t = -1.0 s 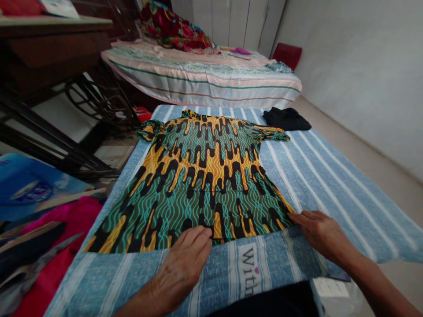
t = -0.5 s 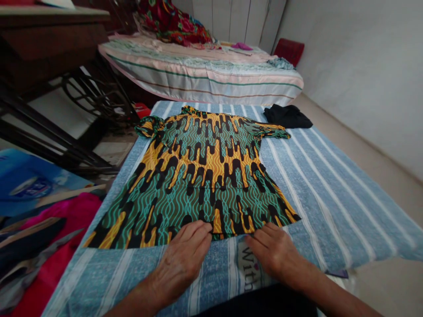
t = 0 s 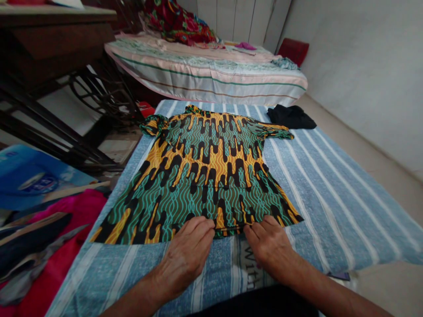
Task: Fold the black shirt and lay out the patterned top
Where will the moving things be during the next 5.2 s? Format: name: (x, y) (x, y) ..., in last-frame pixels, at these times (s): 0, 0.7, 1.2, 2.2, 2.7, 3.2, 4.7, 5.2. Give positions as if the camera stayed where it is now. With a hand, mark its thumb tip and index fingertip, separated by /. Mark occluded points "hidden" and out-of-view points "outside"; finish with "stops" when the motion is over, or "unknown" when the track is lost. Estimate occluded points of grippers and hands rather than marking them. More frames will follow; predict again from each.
right hand: (250, 232)/(247, 234) (262, 236)/(259, 245) (258, 232)/(260, 240) (256, 154)/(257, 153) (255, 152)/(256, 153) (265, 165)/(268, 170) (269, 182)/(273, 183) (271, 177)/(274, 175)

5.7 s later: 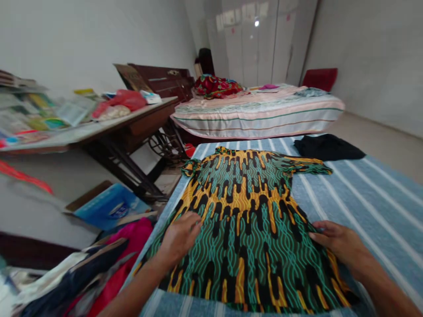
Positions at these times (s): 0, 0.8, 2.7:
green, yellow and black patterned top: (238, 204) (229, 201) (227, 201)
left hand: (199, 226)/(202, 229) (174, 197)/(176, 201) unknown
right hand: (311, 234)/(311, 229) (307, 230)/(307, 231) (286, 173)/(286, 176)

